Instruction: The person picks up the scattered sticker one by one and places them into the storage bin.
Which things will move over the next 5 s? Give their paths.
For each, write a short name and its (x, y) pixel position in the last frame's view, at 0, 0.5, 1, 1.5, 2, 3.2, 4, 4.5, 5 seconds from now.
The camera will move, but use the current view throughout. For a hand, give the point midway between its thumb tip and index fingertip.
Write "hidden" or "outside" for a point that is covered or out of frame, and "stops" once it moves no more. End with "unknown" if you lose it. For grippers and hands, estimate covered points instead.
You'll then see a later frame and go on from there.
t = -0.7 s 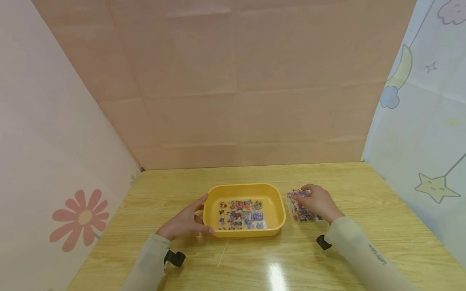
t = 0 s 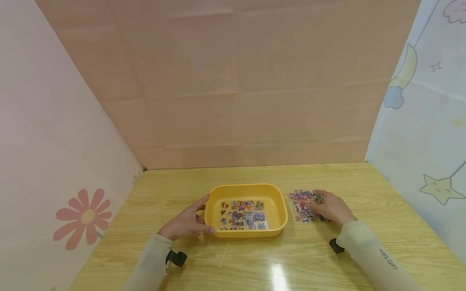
clear sticker sheet with pink cartoons: (309, 205) (308, 205) (308, 204) (307, 204) (308, 204) (309, 203) (308, 195) (303, 190) (292, 190)
right hand: (318, 200) (319, 200) (320, 202) (320, 202) (320, 202) (331, 200) (333, 191) (327, 186) (316, 187)

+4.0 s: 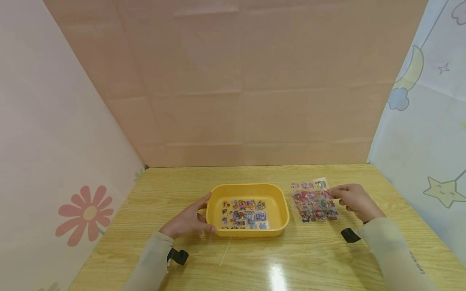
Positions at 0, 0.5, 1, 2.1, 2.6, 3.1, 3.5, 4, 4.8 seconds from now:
clear sticker sheet with pink cartoons: (311, 196) (306, 191) (295, 191) (273, 195) (262, 201) (256, 206) (254, 208) stops
right hand: (335, 192) (329, 187) (318, 188) (292, 192) (281, 196) (273, 200) (270, 202) (273, 202) (276, 205)

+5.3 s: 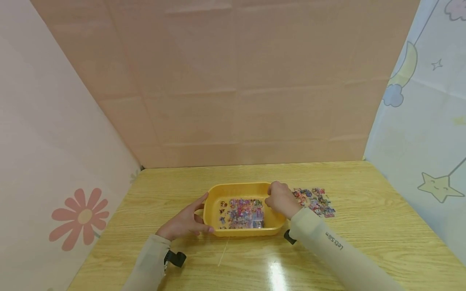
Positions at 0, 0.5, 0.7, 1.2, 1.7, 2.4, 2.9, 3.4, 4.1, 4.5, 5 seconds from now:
right hand: (274, 203) (272, 195) (279, 191) (302, 195) (317, 198) (323, 200) (323, 200) (322, 201) (331, 203) (335, 206) (337, 201)

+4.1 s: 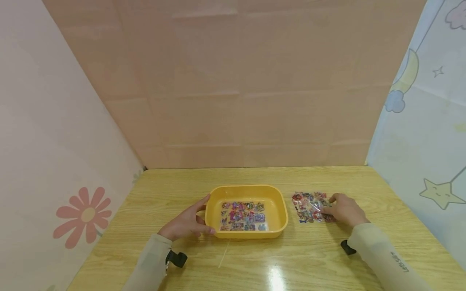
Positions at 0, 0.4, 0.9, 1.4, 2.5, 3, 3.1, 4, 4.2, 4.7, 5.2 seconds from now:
clear sticker sheet with red cartoons: (312, 205) (312, 205) (313, 204) (314, 199) (303, 189) (292, 188) (289, 189) (267, 195) (264, 197) (255, 203) (251, 208)
right hand: (332, 207) (336, 210) (338, 205) (340, 201) (329, 188) (317, 187) (314, 188) (289, 190) (284, 193) (274, 199) (268, 201)

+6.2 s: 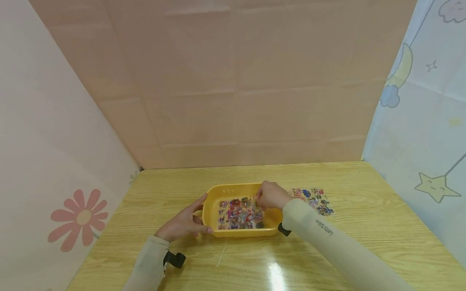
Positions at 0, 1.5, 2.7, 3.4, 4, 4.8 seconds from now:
right hand: (265, 208) (271, 196) (322, 195) (323, 196) (322, 198) (331, 198)

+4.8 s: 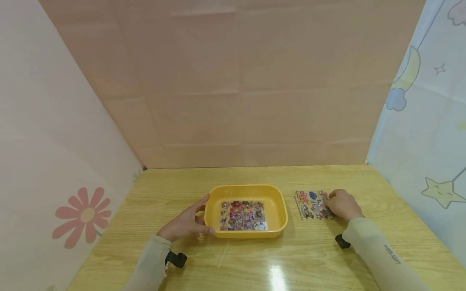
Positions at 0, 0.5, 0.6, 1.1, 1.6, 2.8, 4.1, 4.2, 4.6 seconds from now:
clear sticker sheet with blue and pink cartoons: (315, 204) (315, 203) (315, 201) (313, 199) (311, 196) (297, 190) (267, 198) (264, 200) (257, 203)
right hand: (334, 201) (336, 200) (335, 200) (334, 198) (330, 196) (317, 187) (286, 192) (283, 193) (275, 196)

